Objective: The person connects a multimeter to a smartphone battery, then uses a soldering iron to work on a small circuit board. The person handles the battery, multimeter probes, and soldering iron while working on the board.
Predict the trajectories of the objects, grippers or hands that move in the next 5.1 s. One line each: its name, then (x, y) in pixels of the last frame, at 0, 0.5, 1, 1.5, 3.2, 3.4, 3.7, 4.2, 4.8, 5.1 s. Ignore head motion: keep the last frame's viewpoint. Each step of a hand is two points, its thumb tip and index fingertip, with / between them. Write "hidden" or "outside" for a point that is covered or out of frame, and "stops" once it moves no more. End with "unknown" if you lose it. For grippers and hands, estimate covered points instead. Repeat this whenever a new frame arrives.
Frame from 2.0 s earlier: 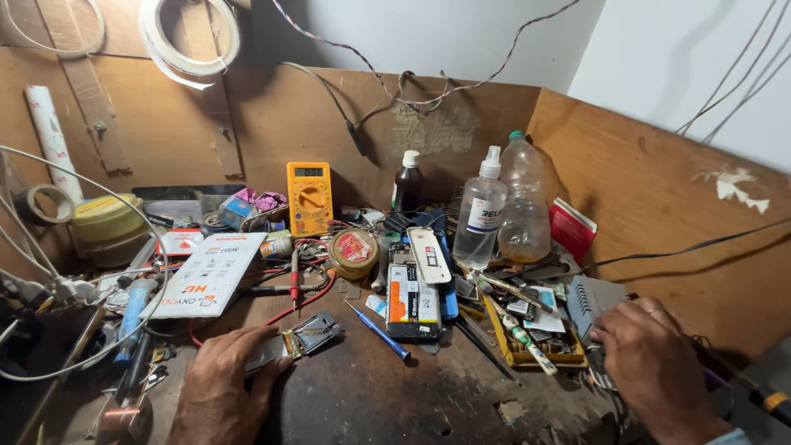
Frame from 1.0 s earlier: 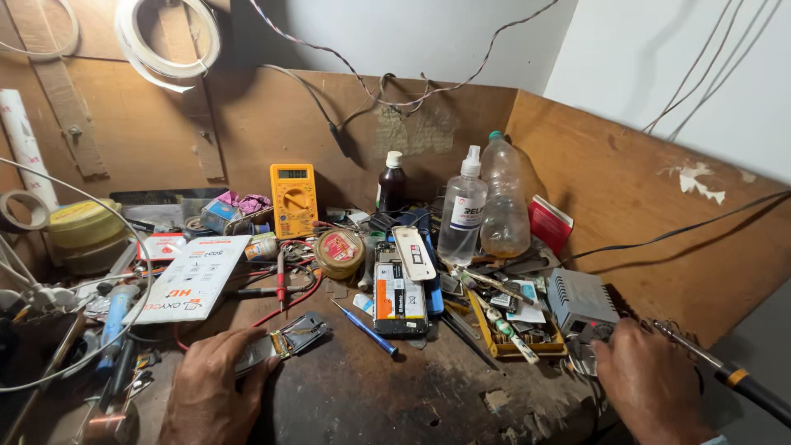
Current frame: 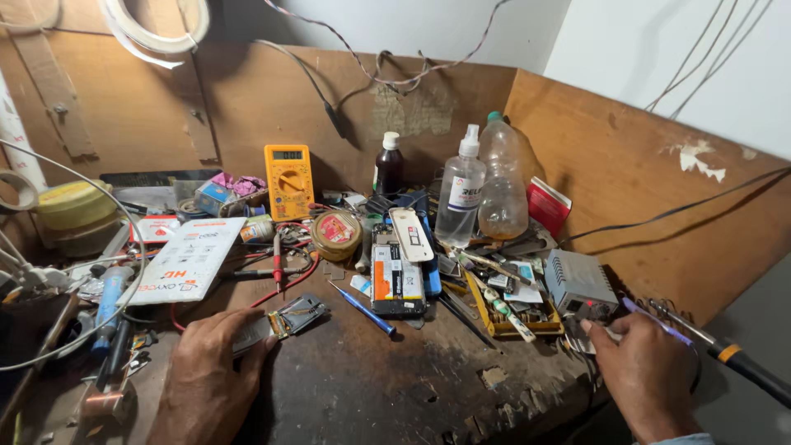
purple-handled soldering iron: (655, 321) (655, 321) (655, 321) (655, 321) hidden hidden hidden (402, 229) (336, 264) (341, 271)
small phone circuit board with screen: (281, 324) (281, 323) (284, 320) (286, 316) (281, 315) (280, 314) (281, 308) (277, 304) (281, 298) (281, 296)
left hand: (270, 342)/(255, 313) (273, 339)/(259, 312) (276, 337)/(264, 310) (278, 335)/(266, 301) (273, 332)/(251, 288) (270, 332)/(254, 280) (273, 327)/(253, 284) (273, 321)/(250, 277) (275, 315)/(254, 269) (273, 315)/(257, 269)
right hand: (586, 327)/(613, 338) (593, 314)/(615, 324) (591, 320)/(613, 330) (693, 327)/(705, 338) unknown

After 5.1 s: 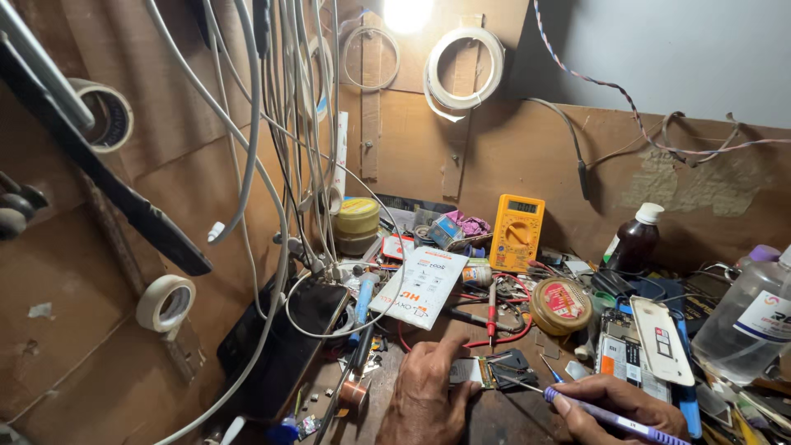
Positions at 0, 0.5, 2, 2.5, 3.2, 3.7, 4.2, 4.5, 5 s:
purple-handled soldering iron: (599, 413) (592, 419) (593, 417) (615, 411) outside hidden hidden hidden hidden
small solder paste jar: (477, 274) (477, 274) (477, 274) (477, 274) (477, 274) (477, 274) (477, 274) (477, 274) (491, 263)
left hand: (472, 388)/(470, 333) (472, 390)/(464, 338) (471, 389)/(463, 341) (471, 389)/(458, 339) (465, 388)/(448, 345) (469, 393)/(454, 350) (467, 382)/(462, 345) (462, 341)/(462, 312) (498, 310)/(490, 279)
right hand: (565, 400)/(570, 392) (554, 402)/(560, 398) (554, 406)/(557, 397) (575, 397)/(579, 379) outside unknown

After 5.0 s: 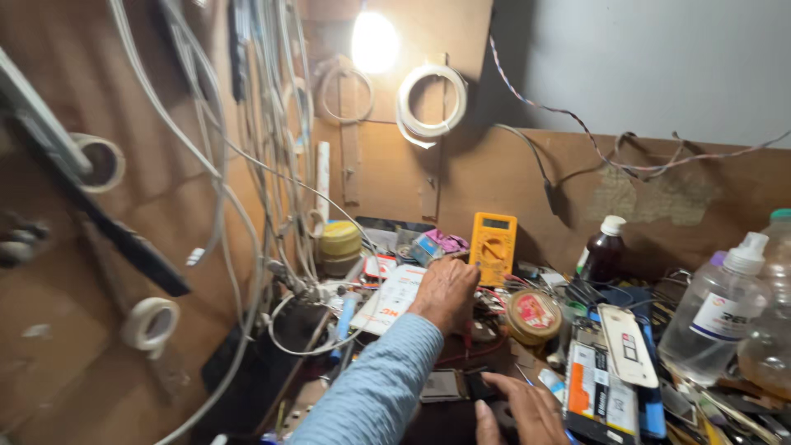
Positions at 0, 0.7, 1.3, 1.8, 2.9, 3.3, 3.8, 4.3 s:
small solder paste jar: (459, 277) (480, 255) (474, 402) (448, 379) (403, 354) (407, 354) (409, 364) (414, 368)
small round jar lid: hidden hidden hidden (460, 373) (477, 311) (445, 321) (439, 315) (439, 315)
left hand: (471, 322)/(463, 292) (482, 264)/(473, 237) (465, 434)/(466, 366) (442, 410)/(440, 357) (410, 372)/(399, 341) (411, 371)/(402, 344) (400, 387)/(401, 355) (411, 390)/(412, 361)
right hand: (484, 405)/(490, 378) (485, 409)/(492, 379) (463, 420)/(476, 381) (459, 380)/(461, 361) (471, 326)/(477, 302) (439, 327)/(444, 304) (520, 425)/(526, 403) (643, 388)/(652, 380)

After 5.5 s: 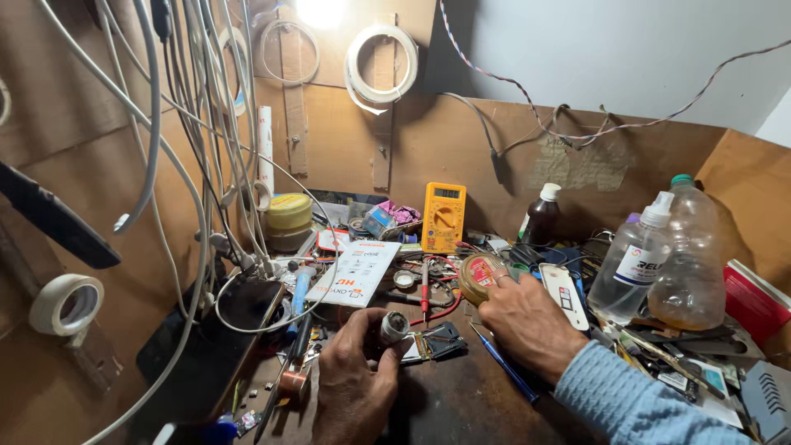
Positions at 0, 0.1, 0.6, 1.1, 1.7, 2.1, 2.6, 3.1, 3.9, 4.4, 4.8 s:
blue and cream handled pick tool: hidden hidden hidden hidden hidden hidden hidden hidden hidden (499, 271) (432, 330)
left hand: (395, 346)/(388, 315) (394, 347)/(389, 315) (389, 345)/(387, 315) (392, 349)/(389, 319) (396, 346)/(389, 320) (393, 346)/(386, 320) (392, 345)/(386, 322) (394, 346)/(390, 322) (377, 350)/(383, 321) (388, 338)/(388, 312) (395, 336)/(394, 317)
right hand: (498, 316)/(506, 318) (491, 319)/(506, 321) (493, 314)/(504, 315) (500, 315)/(508, 323) (498, 317)/(499, 320) (498, 314)/(500, 316) (492, 306)/(495, 308) (498, 309)/(503, 310) (547, 261)/(561, 245) (529, 287)/(529, 268) (447, 344)/(441, 320)

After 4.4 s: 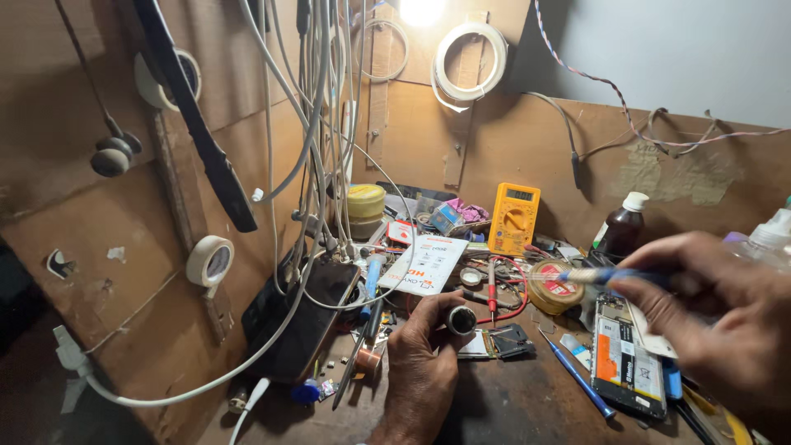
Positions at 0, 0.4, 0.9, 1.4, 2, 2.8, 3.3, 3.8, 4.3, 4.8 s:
small solder paste jar: (460, 321) (463, 327) (463, 326) (460, 325) (462, 321) (517, 274) (511, 288) stops
blue and cream handled pick tool: (591, 276) (515, 327) (499, 329) (549, 326) (600, 340) (693, 382) (666, 395) (560, 363) (540, 359) (536, 364)
left hand: (463, 330)/(465, 304) (471, 329)/(472, 310) (470, 330)/(469, 312) (454, 338)/(465, 313) (461, 342)/(466, 311) (526, 284)/(518, 266) (512, 293)/(515, 256) (486, 359)/(489, 312) (478, 355)/(468, 307) (480, 352)/(471, 309)
right hand: (625, 295)/(626, 275) (530, 342)/(525, 318) (510, 346)/(508, 323) (572, 332)/(566, 322) (630, 338)/(614, 346) (731, 384)/(701, 385) (696, 400)/(680, 395) (570, 358)/(565, 357) (547, 364)/(545, 352) (537, 370)/(543, 356)

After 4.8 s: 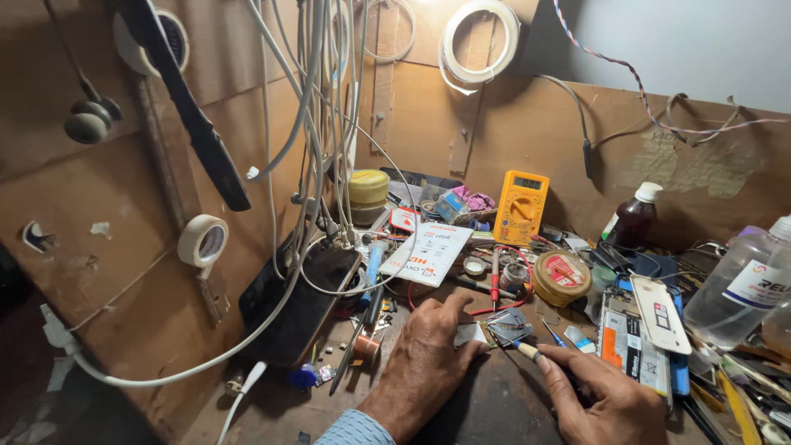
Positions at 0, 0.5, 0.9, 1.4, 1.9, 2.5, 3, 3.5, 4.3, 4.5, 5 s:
blue and cream handled pick tool: (538, 356) (538, 362) (531, 377) (531, 380) (532, 380) (534, 374) (524, 390) (526, 374) (536, 366) (534, 367) (535, 375)
right hand: (539, 362)/(545, 348) (540, 374)/(545, 355) (534, 392)/(538, 364) (534, 399)/(536, 372) (535, 399)/(541, 374) (538, 405)/(538, 373) (543, 434)/(517, 400) (535, 409)/(520, 379) (536, 367)/(545, 354) (537, 375)/(543, 359) (537, 389)/(543, 367)

